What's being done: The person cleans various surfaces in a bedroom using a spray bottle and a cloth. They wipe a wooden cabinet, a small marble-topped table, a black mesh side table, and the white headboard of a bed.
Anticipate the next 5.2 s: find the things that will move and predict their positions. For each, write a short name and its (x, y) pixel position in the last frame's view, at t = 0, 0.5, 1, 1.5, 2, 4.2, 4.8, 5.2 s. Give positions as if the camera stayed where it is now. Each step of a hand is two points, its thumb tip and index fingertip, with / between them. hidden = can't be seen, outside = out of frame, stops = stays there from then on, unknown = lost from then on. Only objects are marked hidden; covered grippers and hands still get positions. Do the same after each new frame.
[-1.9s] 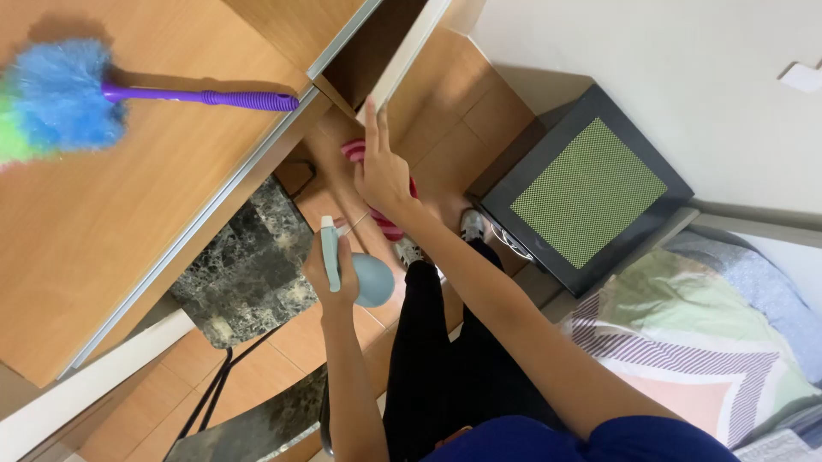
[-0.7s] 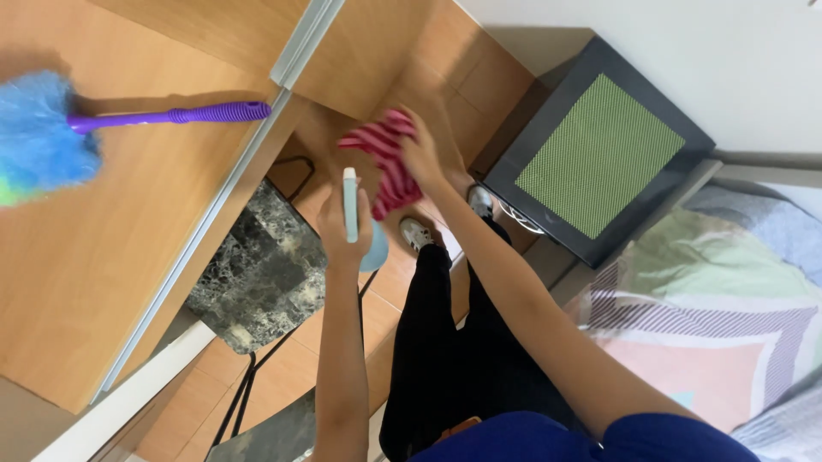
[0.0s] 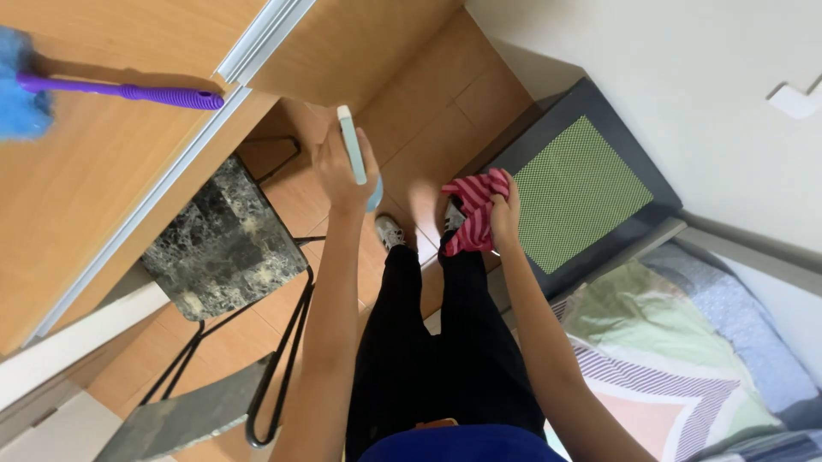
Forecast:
light blue spray bottle: (361, 169) (409, 145) (472, 136) (402, 192) (328, 189) (340, 170) (340, 201) (330, 197)
pink striped cloth: (474, 209) (500, 222) (500, 216) (449, 132) (298, 47) (386, 62) outside outside
left hand: (358, 130)/(340, 113) (413, 114)/(399, 99) (491, 109)/(483, 97) (405, 161)/(396, 148) (315, 168)/(306, 152) (332, 158)/(325, 141) (324, 177)/(320, 169) (309, 174)/(307, 161)
right hand: (495, 197)/(499, 170) (520, 209)/(522, 185) (522, 203)/(526, 179) (469, 120)/(466, 104) (295, 56)/(315, 14) (422, 28)/(420, 20) outside outside

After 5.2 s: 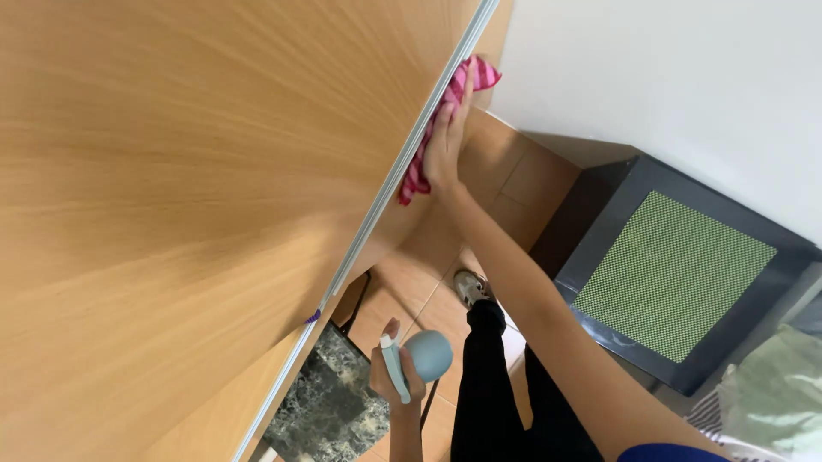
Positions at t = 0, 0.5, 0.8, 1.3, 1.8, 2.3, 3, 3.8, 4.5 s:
light blue spray bottle: (417, 359) (403, 353) (401, 350) (402, 342) (393, 338) (386, 330) (381, 343) (382, 354) (368, 404)
pink striped cloth: (444, 118) (383, 219) (394, 181) (468, 26) (415, 201) (435, 165) (463, 66) (334, 202) (224, 187)
left hand: (394, 344)/(388, 328) (375, 343)/(365, 321) (371, 337)/(363, 322) (379, 329)/(371, 310) (370, 323)/(362, 304) (366, 320)/(356, 301) (357, 327)/(346, 309) (362, 335)/(348, 311) (343, 383)/(319, 353)
right hand: (446, 111)/(458, 73) (375, 249)/(366, 227) (376, 216)/(369, 204) (477, 24)/(470, 32) (449, 173)/(442, 157) (456, 148)/(426, 149) (429, 117)/(437, 97) (311, 248)/(288, 209) (339, 15)/outside

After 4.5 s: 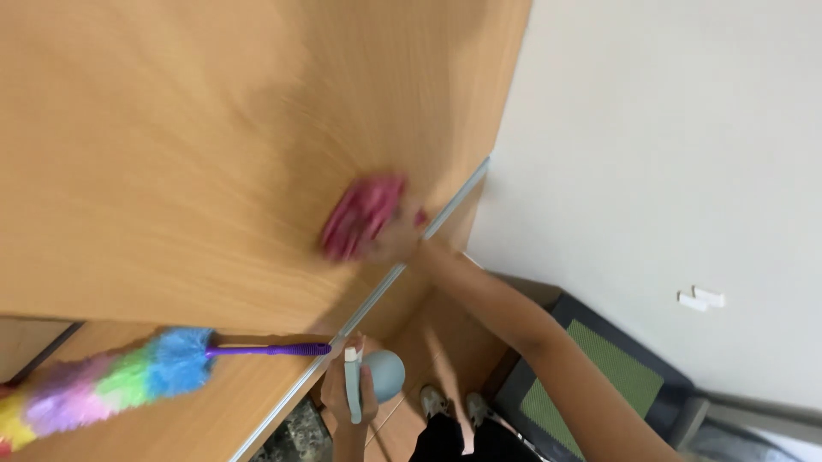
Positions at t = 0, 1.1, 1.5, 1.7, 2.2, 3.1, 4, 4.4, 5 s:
light blue spray bottle: (372, 379) (383, 440) outside outside outside outside outside outside outside
pink striped cloth: (363, 216) (361, 232) (347, 203) (346, 239) outside outside outside outside outside
marble-patterned chair with black metal frame: (295, 439) (295, 439) (295, 439) (295, 439) (295, 439) outside outside outside outside
left hand: (361, 360)/(351, 338) (379, 417)/(358, 402) outside outside outside outside outside outside outside
right hand: (428, 171)/(448, 138) (354, 255)/(330, 248) (323, 206)/(332, 170) (336, 262)/(325, 234) outside outside outside outside outside

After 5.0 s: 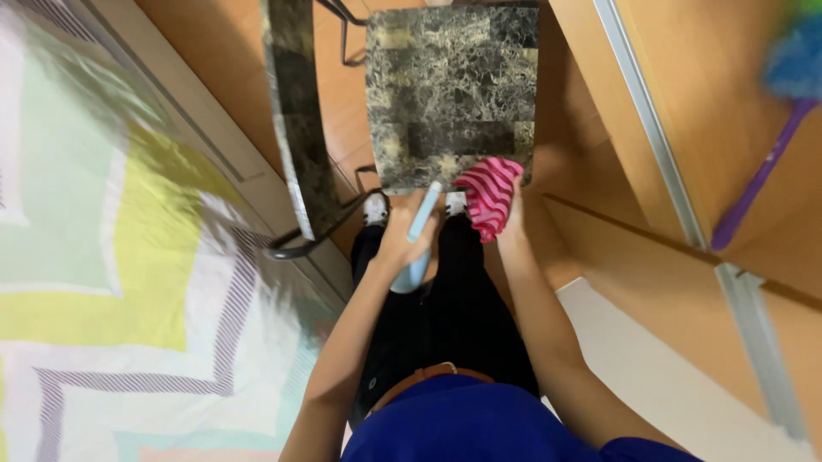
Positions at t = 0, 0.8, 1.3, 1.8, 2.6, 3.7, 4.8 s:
light blue spray bottle: (417, 241) (455, 209) (493, 210) (442, 242) (440, 226) (421, 216) (426, 223)
pink striped cloth: (488, 194) (534, 208) (531, 201) (529, 190) (425, 139) (412, 93) (457, 164)
left hand: (432, 216)/(430, 206) (452, 184)/(444, 182) (500, 192)/(492, 183) (444, 225)/(435, 218) (446, 221)/(435, 207) (423, 207)/(414, 198) (424, 211)/(415, 201)
right hand: (514, 173)/(474, 170) (561, 186)/(533, 186) (556, 179)/(528, 179) (552, 169)/(526, 172) (421, 157)/(412, 144) (391, 129)/(373, 114) (435, 176)/(428, 156)

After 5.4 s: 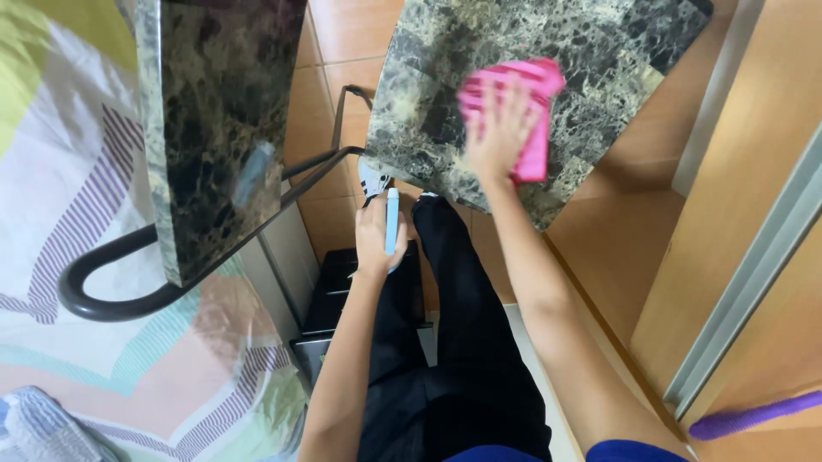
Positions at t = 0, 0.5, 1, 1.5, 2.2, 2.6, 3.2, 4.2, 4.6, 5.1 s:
light blue spray bottle: (392, 228) (405, 234) (404, 234) (397, 245) (356, 286) (348, 297) (364, 334) (177, 385) (255, 362) (284, 318)
pink striped cloth: (516, 110) (462, 150) (452, 155) (442, 161) (466, 156) (467, 196) (456, 204) (226, 122) outside outside
marble-patterned chair with black metal frame: (514, 83) (514, 83) (514, 83) (514, 83) (514, 83) (514, 83) (514, 83) (514, 83) (514, 83) (481, 94)
left hand: (399, 217)/(392, 202) (412, 216)/(409, 198) (410, 219)/(405, 203) (404, 236)/(399, 212) (357, 269)/(342, 243) (348, 267)/(325, 244) (360, 302)/(336, 279) (174, 368)/(136, 340) (258, 332)/(224, 296) (269, 266)/(175, 202)
right hand: (473, 111)/(490, 80) (426, 156)/(431, 126) unknown

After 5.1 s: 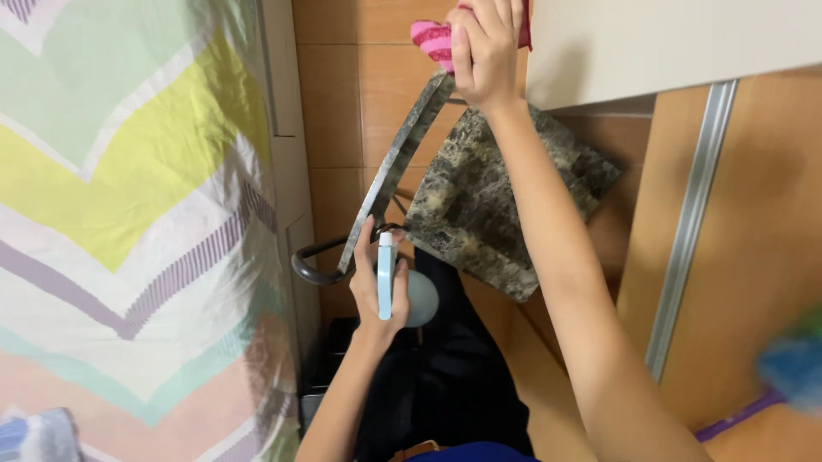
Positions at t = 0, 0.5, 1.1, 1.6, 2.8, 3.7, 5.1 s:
light blue spray bottle: (403, 290) (388, 293) (371, 313) (374, 319) (369, 335) (310, 363) (356, 339)
pink striped cloth: (460, 33) (447, 69) (377, 168) (434, 127) (375, 210) (293, 244) (371, 176)
marble-patterned chair with black metal frame: (495, 193) (489, 200) (490, 187) (504, 188) (464, 196) (416, 233) (492, 187)
left hand: (397, 261)/(364, 219) (382, 268)/(344, 223) (365, 288)/(338, 248) (358, 298)/(334, 257) (363, 316)/(350, 285) (302, 350)/(277, 329) (349, 321)/(346, 288)
right hand: (451, 36)/(448, 34) (426, 99)/(432, 88) (377, 213)/(371, 175) (452, 108)/(435, 99) (402, 208)/(382, 199) (273, 190)/(277, 219) (357, 199)/(357, 186)

